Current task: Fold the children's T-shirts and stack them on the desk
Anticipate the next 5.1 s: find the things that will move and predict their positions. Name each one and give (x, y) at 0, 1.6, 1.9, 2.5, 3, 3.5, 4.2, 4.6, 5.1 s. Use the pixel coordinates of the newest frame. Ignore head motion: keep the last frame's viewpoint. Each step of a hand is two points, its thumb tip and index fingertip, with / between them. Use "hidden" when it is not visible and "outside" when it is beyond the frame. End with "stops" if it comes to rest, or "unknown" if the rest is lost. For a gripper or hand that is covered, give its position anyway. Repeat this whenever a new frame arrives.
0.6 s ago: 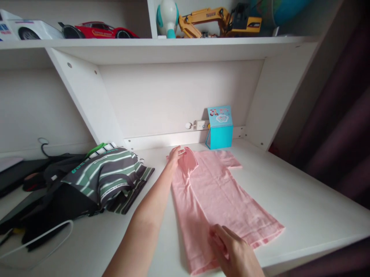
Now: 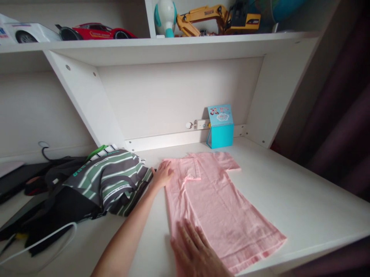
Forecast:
pink T-shirt with dark lettering: (214, 202) (200, 211) (199, 212) (196, 211) (192, 206) (194, 211) (196, 218) (191, 189) (190, 190)
right hand: (178, 264)/(172, 241) (180, 188)/(175, 177) (236, 220)/(228, 213) (196, 175)/(189, 168) (184, 166)/(186, 158) (198, 200)/(192, 183) outside/(233, 269) (204, 167)/(206, 169) (198, 171)/(200, 166)

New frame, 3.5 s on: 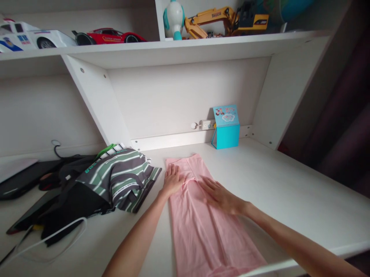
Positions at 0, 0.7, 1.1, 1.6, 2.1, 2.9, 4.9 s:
pink T-shirt with dark lettering: (199, 209) (204, 219) (198, 192) (195, 190) (200, 165) (216, 205) hidden
left hand: (184, 177)/(178, 167) outside (176, 175)/(176, 174) (171, 176)/(170, 171) (168, 156)/(168, 152) (163, 191)/(170, 184) (124, 166)/(125, 161)
right hand: (204, 199)/(199, 181) outside/(241, 266) (211, 166)/(212, 168) (204, 170)/(205, 165) (219, 157)/(218, 154) (216, 203)/(215, 189) unknown

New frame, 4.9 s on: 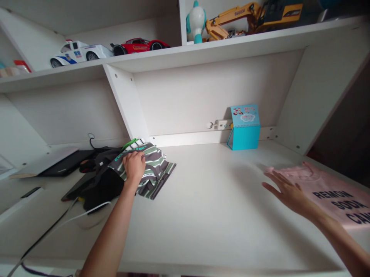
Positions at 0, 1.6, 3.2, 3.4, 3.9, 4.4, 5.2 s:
green and dark gray striped T-shirt: (145, 168) (206, 188) (202, 191) (202, 192) (203, 191) (208, 194) (217, 213)
left hand: (145, 158)/(146, 154) (177, 154)/(176, 153) (166, 164)/(166, 163) (165, 169)/(157, 160) (194, 178)/(194, 169) (193, 182)/(191, 167) (176, 203)/(181, 199)

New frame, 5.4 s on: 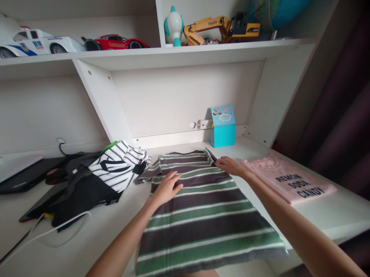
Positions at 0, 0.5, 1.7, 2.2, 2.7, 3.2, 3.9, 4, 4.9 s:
green and dark gray striped T-shirt: (201, 208) (199, 203) stops
bright green T-shirt: (109, 145) (109, 145) (109, 145) (109, 145) (109, 145) (109, 145) (118, 155) (116, 154) (113, 163)
white jersey with black pinstripes: (116, 167) (116, 167) (116, 167) (116, 167) (114, 164) (68, 173) (74, 187) stops
right hand: (218, 165)/(217, 166) (215, 150)/(214, 146) (197, 163)/(199, 156) (187, 197)/(187, 181) unknown

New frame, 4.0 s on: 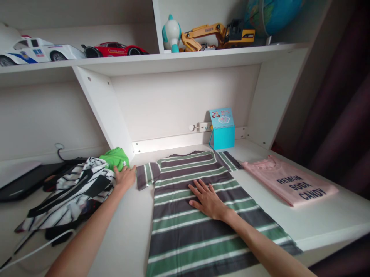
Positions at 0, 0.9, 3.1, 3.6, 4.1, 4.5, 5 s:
green and dark gray striped T-shirt: (201, 205) (201, 205) (201, 207) (210, 204) (214, 202) (212, 203) (211, 204)
bright green T-shirt: (116, 159) (114, 169) stops
left hand: (133, 173)/(137, 168) (161, 172)/(157, 166) (141, 165)/(140, 161) unknown

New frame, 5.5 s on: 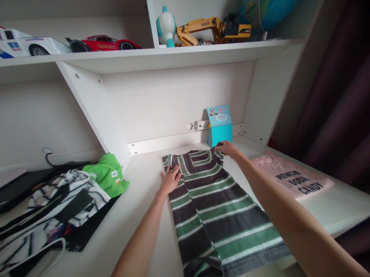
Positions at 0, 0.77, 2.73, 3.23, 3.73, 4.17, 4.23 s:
green and dark gray striped T-shirt: (213, 203) (205, 207) (200, 206) (201, 206) (201, 207) (202, 204) (202, 204)
right hand: (214, 145)/(215, 144) (242, 207)/(239, 201) (197, 156)/(199, 153) (197, 156)/(199, 153) (195, 156)/(195, 152) (195, 160)/(196, 155) (195, 159)/(196, 155)

